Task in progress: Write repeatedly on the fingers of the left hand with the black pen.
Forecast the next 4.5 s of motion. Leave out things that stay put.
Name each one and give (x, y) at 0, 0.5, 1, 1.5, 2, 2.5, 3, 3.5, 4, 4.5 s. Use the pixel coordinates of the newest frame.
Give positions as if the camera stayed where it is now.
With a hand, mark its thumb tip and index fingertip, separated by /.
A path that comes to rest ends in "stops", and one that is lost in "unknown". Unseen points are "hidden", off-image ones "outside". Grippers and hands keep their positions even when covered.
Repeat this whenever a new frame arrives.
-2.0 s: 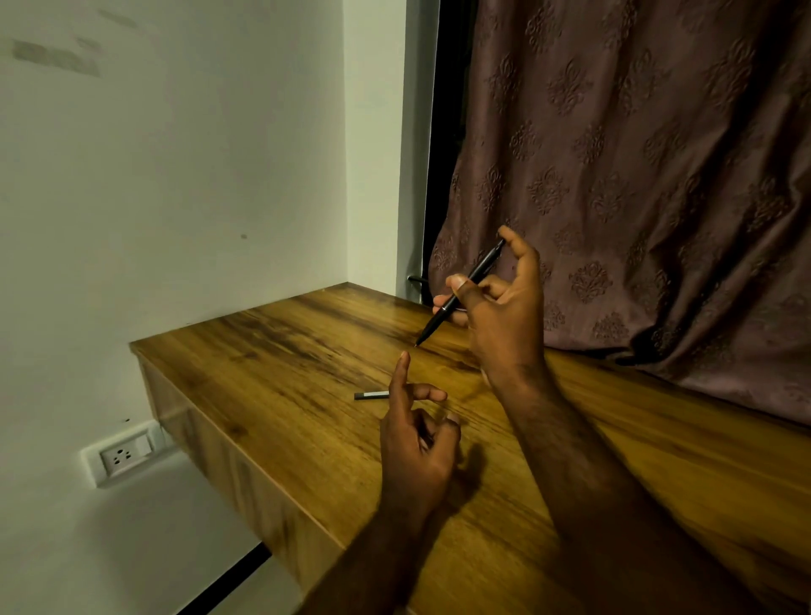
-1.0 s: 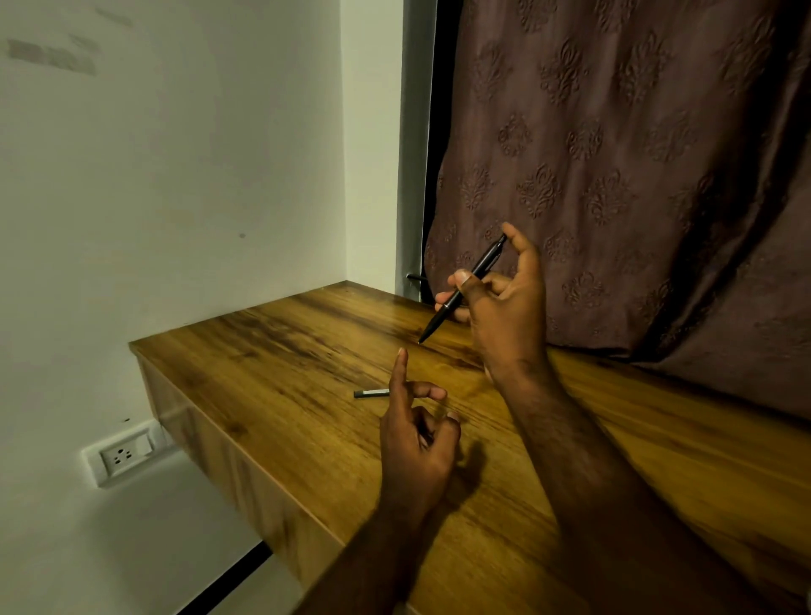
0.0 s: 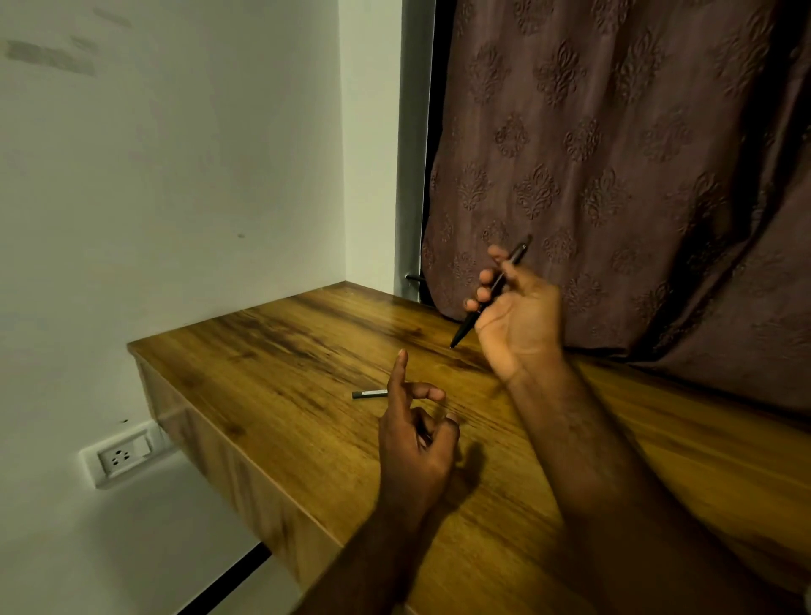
black pen: (492, 290) (505, 319) (503, 319) (507, 317) (504, 314) (505, 315) (503, 316) (501, 316) (488, 330) (461, 329)
left hand: (454, 413)/(413, 347) (454, 414)/(416, 349) (456, 414)/(416, 348) (457, 414)/(417, 348) (458, 414)/(440, 362) (460, 415)/(457, 385) (451, 409)/(452, 383) (451, 401)/(444, 373) (461, 397)/(447, 372) (434, 386)/(441, 381)
right hand: (503, 263)/(487, 252) (562, 271)/(526, 304) (558, 268)/(523, 303) (564, 267)/(527, 300) (548, 252)/(514, 295) (550, 256)/(515, 295) (553, 259)/(518, 298) (550, 259)/(515, 296) (528, 266)/(504, 306) (499, 261)/(461, 317)

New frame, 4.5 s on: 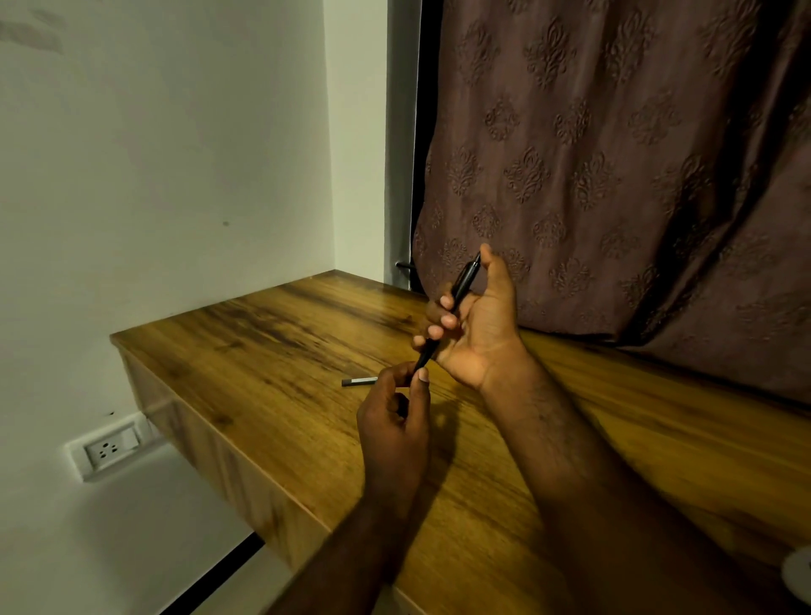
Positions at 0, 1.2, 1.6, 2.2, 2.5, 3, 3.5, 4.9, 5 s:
black pen: (449, 313) (508, 286) (500, 294) (499, 291) (494, 294) stops
left hand: (422, 372)/(429, 367) (440, 385)/(443, 373) (438, 387)/(431, 360) (437, 381)/(426, 350) (437, 384)/(425, 351) (438, 384)/(426, 351) (438, 386)/(428, 352) (441, 386)/(422, 345) (444, 386)/(417, 340)
right hand: (486, 245)/(448, 301) (576, 241)/(520, 279) (549, 243)/(515, 282) (556, 238)/(512, 281) (550, 239)/(509, 281) (545, 231)/(505, 279) (537, 231)/(500, 280) (552, 240)/(509, 279) (547, 241)/(509, 283)

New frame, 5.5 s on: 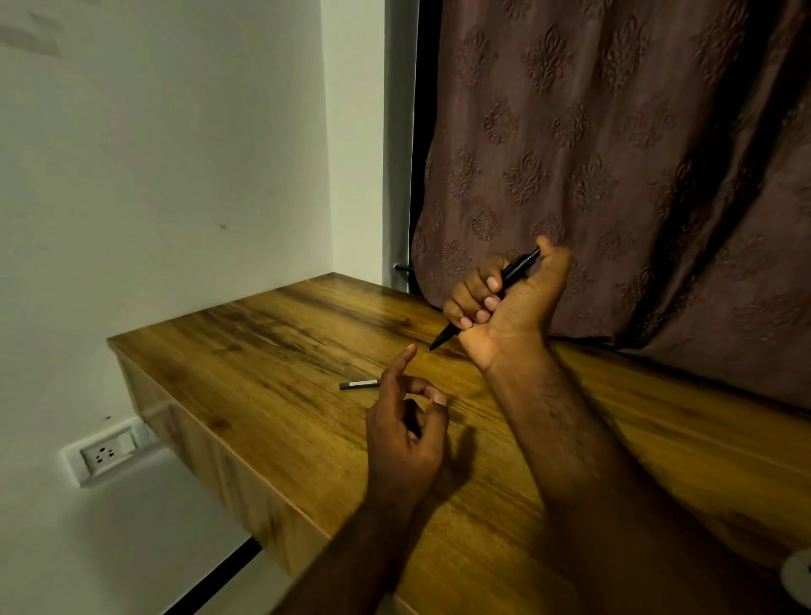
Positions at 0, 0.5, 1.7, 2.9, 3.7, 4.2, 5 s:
black pen: (487, 299) (465, 316) (438, 303) (437, 299) (442, 298) (442, 299) (492, 313)
left hand: (441, 393)/(417, 345) (436, 377)/(435, 363) (402, 372)/(391, 348) (422, 380)/(382, 335) (422, 382)/(385, 336) (415, 376)/(384, 338) (410, 373)/(419, 372)
right hand: (534, 240)/(495, 283) (510, 250)/(474, 294) (434, 289)/(473, 251) (435, 283)/(471, 248) (440, 280)/(482, 249) (444, 284)/(483, 246) (544, 265)/(511, 297)

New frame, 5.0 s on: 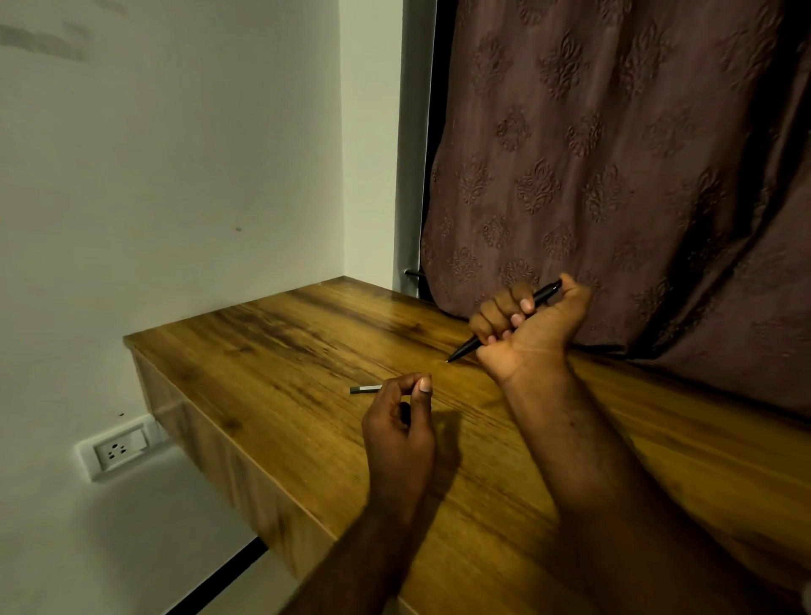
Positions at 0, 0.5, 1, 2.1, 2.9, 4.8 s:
black pen: (506, 321) (503, 314) (513, 306) (507, 298) (507, 301) hidden
left hand: (422, 379)/(431, 379) (414, 363)/(426, 358) (446, 387)/(410, 335) (457, 390)/(420, 335) (456, 392)/(424, 340) unknown
right hand: (559, 274)/(526, 305) (559, 266)/(526, 301) (576, 259)/(540, 292) (568, 248)/(531, 286) (563, 228)/(525, 284) unknown

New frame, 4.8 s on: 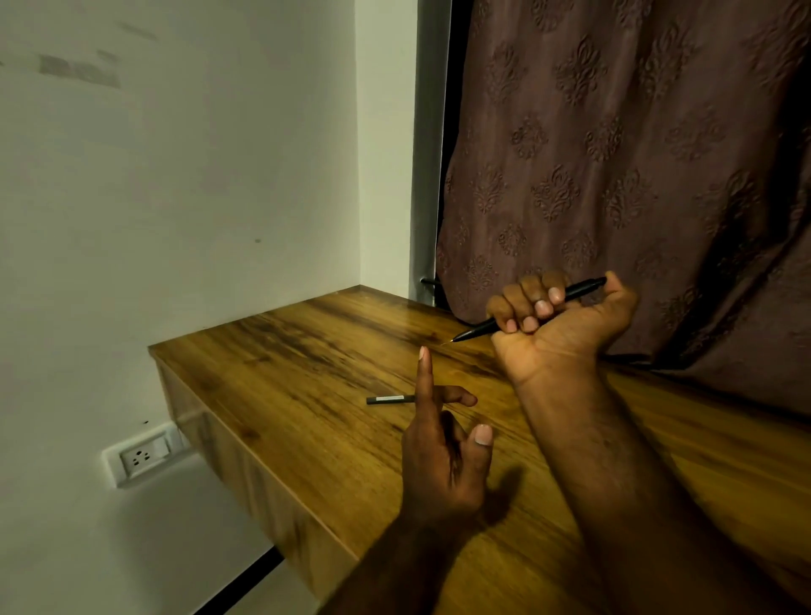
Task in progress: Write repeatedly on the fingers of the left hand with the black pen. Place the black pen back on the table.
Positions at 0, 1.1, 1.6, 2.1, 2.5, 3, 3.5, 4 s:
black pen: hidden hidden hidden (513, 316) (458, 353) (398, 399) (402, 413) (393, 415)

